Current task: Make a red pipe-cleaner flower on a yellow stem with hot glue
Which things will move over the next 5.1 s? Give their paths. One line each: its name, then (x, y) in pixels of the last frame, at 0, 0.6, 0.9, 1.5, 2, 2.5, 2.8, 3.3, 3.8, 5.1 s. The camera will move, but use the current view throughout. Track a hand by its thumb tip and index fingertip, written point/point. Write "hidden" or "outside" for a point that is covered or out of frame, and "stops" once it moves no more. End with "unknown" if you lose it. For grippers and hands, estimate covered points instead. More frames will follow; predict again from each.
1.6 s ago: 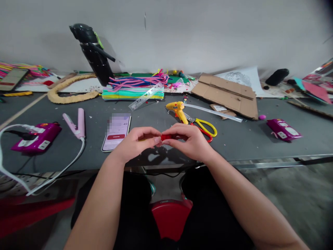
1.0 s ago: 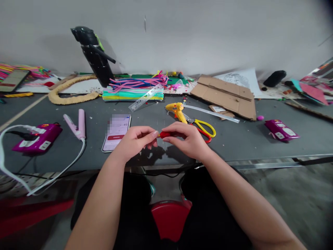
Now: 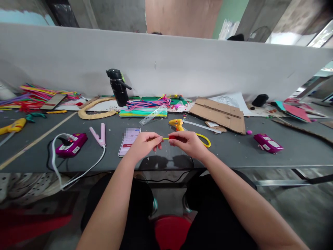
red pipe-cleaner flower with yellow stem: (169, 139) (163, 132) (159, 120) (160, 120) (161, 118) (152, 116) (152, 116) (153, 117) (138, 115) (157, 117)
left hand: (165, 138)/(163, 145) (158, 132)/(157, 139) (155, 123)/(156, 129) (162, 126)/(163, 130) (162, 125)/(163, 130) (156, 125)/(155, 130) (154, 126)/(154, 131) (154, 126)/(154, 131) (140, 123)/(141, 128) (160, 125)/(162, 129)
right hand: (170, 142)/(167, 138) (170, 141)/(168, 128) (169, 132)/(175, 143) (167, 133)/(164, 128) (174, 127)/(172, 129) (169, 135)/(163, 130) (164, 142)/(161, 133) (174, 129)/(173, 137) (177, 125)/(178, 128) (167, 135)/(170, 138)

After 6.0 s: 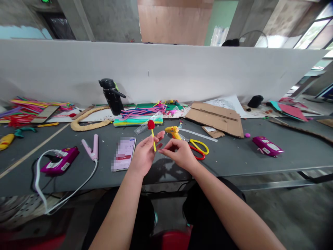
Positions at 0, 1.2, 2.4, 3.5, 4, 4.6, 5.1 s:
red pipe-cleaner flower with yellow stem: (151, 128) (168, 137) (158, 142) (160, 142) stops
left hand: (155, 136)/(159, 142) (166, 145)/(165, 148) (161, 147)/(158, 134) (158, 144)/(158, 137) (161, 145)/(161, 140) stops
right hand: (159, 151)/(165, 152) (163, 141)/(163, 146) (160, 147)/(161, 153) (168, 141)/(168, 138) (167, 144)/(163, 143) (165, 146)/(164, 147) (166, 146)/(165, 148)

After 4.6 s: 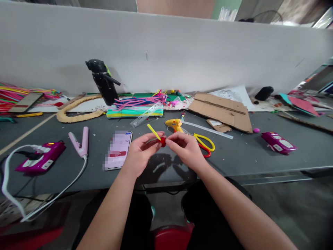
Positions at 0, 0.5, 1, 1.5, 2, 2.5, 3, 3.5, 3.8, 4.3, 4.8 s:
red pipe-cleaner flower with yellow stem: (160, 139) (162, 138) (162, 138) (160, 136) (160, 135) (165, 143) (166, 141) (165, 141) (164, 141) (162, 139) (152, 138)
left hand: (163, 144)/(162, 135) (163, 143)/(164, 136) (162, 141)/(161, 136) (161, 139)/(159, 134) (159, 139)/(158, 133) (164, 141)/(166, 142) (167, 142)/(164, 141) (165, 142)/(164, 137) (163, 140)/(163, 138) (159, 137)/(160, 135) (151, 129)/(150, 128)
right hand: (166, 142)/(166, 144) (168, 142)/(166, 145) (169, 143)/(162, 137) (167, 146)/(161, 131) (167, 144)/(161, 132) (167, 138)/(167, 141) (167, 138)/(166, 139) (169, 136)/(168, 139) (169, 136)/(168, 139) (168, 135)/(166, 138) (156, 145)/(154, 148)

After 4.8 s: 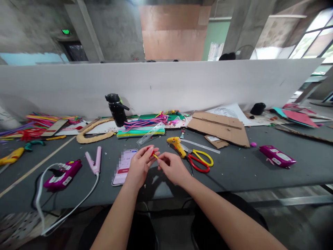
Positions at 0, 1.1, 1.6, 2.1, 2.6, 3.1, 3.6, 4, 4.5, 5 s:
red pipe-cleaner flower with yellow stem: (155, 155) (151, 158) (150, 148) (153, 157) (152, 159) (151, 148) (154, 151) (156, 149) (162, 148) (151, 147)
left hand: (154, 147)/(153, 146) (149, 132)/(152, 143) (147, 132)/(153, 136) (153, 135)/(146, 147) (153, 135)/(147, 146) (152, 138)/(158, 135) (154, 140)/(158, 138) (153, 141)/(158, 140) (160, 148)/(163, 145) (150, 148)/(154, 147)
right hand: (158, 161)/(156, 163) (158, 154)/(157, 157) (156, 160)/(155, 164) (156, 164)/(156, 167) (155, 164)/(155, 168) (154, 161)/(154, 164) (152, 156)/(155, 158) (159, 153)/(160, 155) (166, 144)/(166, 144) (177, 159)/(185, 163)

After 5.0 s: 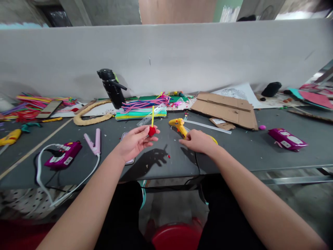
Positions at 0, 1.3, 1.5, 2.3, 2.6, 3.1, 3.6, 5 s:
red pipe-cleaner flower with yellow stem: (152, 128) (152, 127) (151, 126) (151, 127) (151, 127) (151, 127) (145, 125) (144, 129)
yellow hot glue gun: (178, 125) (181, 132) (180, 132) (179, 132) (178, 132) (178, 132) (183, 128) (170, 130)
left hand: (150, 129)/(156, 128) (154, 131)/(156, 126) (153, 131)/(155, 126) (152, 131)/(155, 127) (153, 132)/(155, 127) (154, 132)/(155, 127) (149, 128)/(148, 126) (148, 132)/(147, 130)
right hand: (179, 141)/(188, 145) (170, 139)/(173, 145) (170, 140)/(172, 145) (172, 141)/(174, 146) (172, 141)/(175, 146) (172, 141)/(175, 146) (174, 134)/(176, 138) (174, 157)/(181, 160)

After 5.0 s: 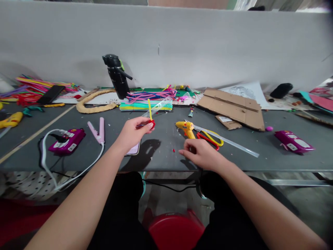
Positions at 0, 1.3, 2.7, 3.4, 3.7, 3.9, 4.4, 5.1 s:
red pipe-cleaner flower with yellow stem: (151, 121) (165, 125) (168, 127) (169, 130) (169, 129) (170, 127) (172, 129) (173, 129)
small red pipe-cleaner petal: (174, 151) (177, 132) (173, 131) hidden hidden hidden hidden hidden
left hand: (156, 124)/(154, 122) (168, 132)/(169, 126) (174, 136)/(172, 129) (176, 139)/(172, 130) (174, 137)/(172, 129) (172, 134)/(173, 127) (174, 137)/(176, 130) (174, 137)/(177, 130)
right hand: (180, 151)/(186, 155) (177, 132)/(178, 134) (174, 132)/(173, 132) (173, 133)/(174, 134) (173, 133)/(174, 135) (179, 127)/(180, 132) (174, 131)/(180, 134) (174, 133)/(179, 133)

